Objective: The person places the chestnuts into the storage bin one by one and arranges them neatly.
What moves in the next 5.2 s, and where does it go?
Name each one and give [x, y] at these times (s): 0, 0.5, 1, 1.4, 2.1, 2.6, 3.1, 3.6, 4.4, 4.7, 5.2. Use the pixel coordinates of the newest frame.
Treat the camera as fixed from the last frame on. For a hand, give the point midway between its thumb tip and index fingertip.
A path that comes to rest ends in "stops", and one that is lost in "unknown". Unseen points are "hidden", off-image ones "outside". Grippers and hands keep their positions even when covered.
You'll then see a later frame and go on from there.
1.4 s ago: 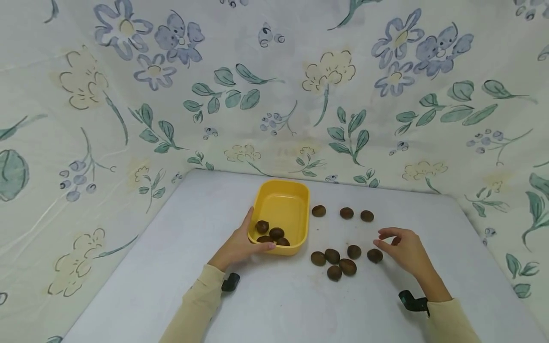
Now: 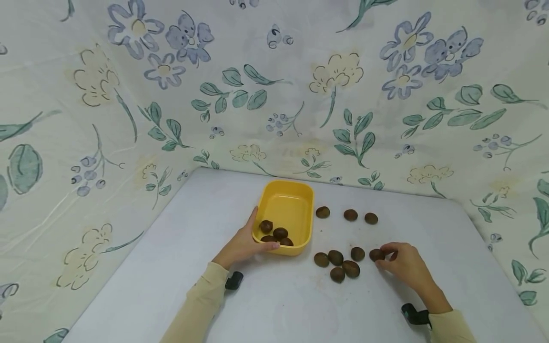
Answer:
brown chestnut: [377, 255] [368, 239] [351, 230] [338, 224] [315, 221] [304, 223] [295, 224] [293, 229] [296, 233] stops
right hand: [363, 255] [354, 240] [339, 233] [326, 226] [304, 222] [292, 223] [283, 224] [281, 228] [287, 219] [307, 214] [358, 203]

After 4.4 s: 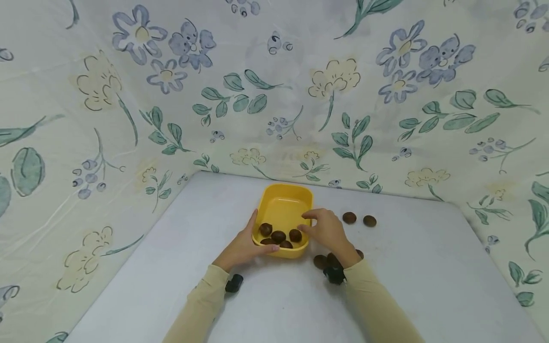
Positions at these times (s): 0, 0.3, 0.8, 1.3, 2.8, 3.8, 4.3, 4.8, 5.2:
brown chestnut: [370, 221] [370, 221] [370, 221] [370, 221] [368, 216] [335, 217] [318, 217] [303, 219] [295, 223]
right hand: [286, 221] [306, 216] [357, 205] [362, 214] [352, 216] [320, 215] [304, 217] [290, 219] [282, 222]

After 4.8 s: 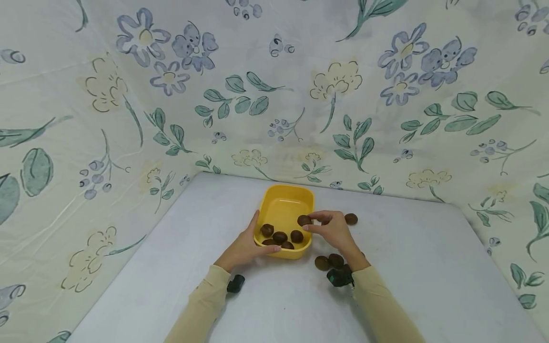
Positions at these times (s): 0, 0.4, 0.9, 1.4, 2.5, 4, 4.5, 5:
brown chestnut: [305, 220] [296, 225] [292, 225] [290, 228] stops
right hand: [291, 220] [283, 223] [278, 224] [277, 226] [277, 229] [337, 217] [341, 237] [343, 255]

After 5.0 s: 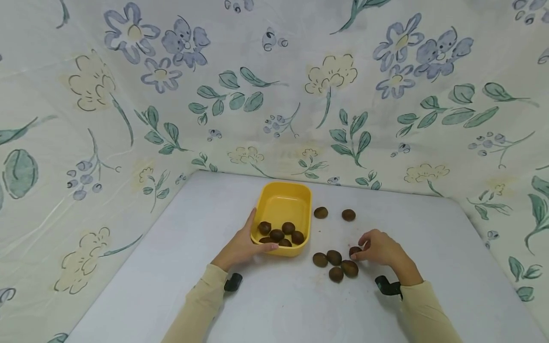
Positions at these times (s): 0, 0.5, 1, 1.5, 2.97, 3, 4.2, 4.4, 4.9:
brown chestnut: [355, 252] [354, 251] [352, 247] [352, 243] [322, 220] [322, 220] [298, 215] [296, 215] [292, 217]
right hand: [341, 251] [340, 252] [338, 249] [336, 244] [309, 221] [308, 221] [286, 215] [283, 216] [280, 217]

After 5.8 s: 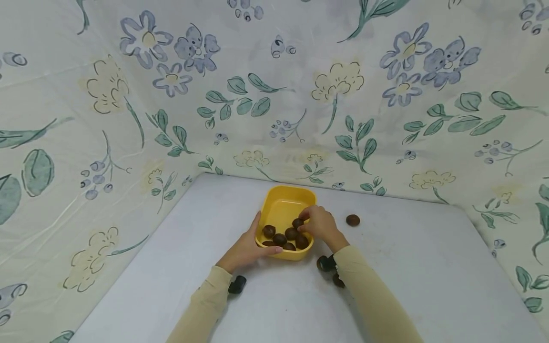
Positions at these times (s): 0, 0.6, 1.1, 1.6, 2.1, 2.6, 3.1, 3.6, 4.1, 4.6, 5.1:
brown chestnut: [353, 220] [353, 220] [353, 220] [353, 220] [353, 220] [353, 220] [353, 219] [353, 218] [353, 218] [352, 216] [345, 209]
right hand: [285, 222] [286, 227] [285, 220] [313, 203] [341, 206] [343, 213] [339, 219] [340, 218] [339, 218] [337, 217] [330, 210]

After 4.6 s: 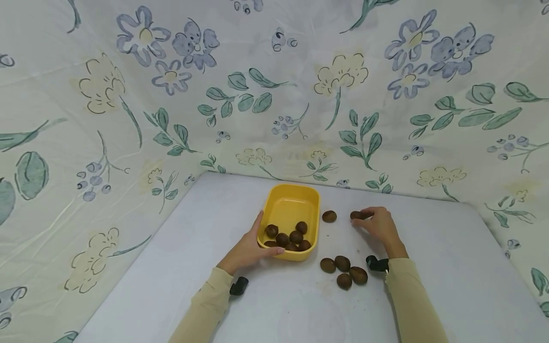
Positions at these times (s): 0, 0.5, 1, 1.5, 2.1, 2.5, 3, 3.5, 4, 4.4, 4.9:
brown chestnut: [357, 215] [349, 208] [341, 204] [331, 205] [315, 211] [302, 216] [295, 221] stops
right hand: [341, 216] [334, 209] [327, 206] [318, 207] [301, 212] [290, 216] [282, 222] [280, 223] [281, 224] [283, 225] [291, 208]

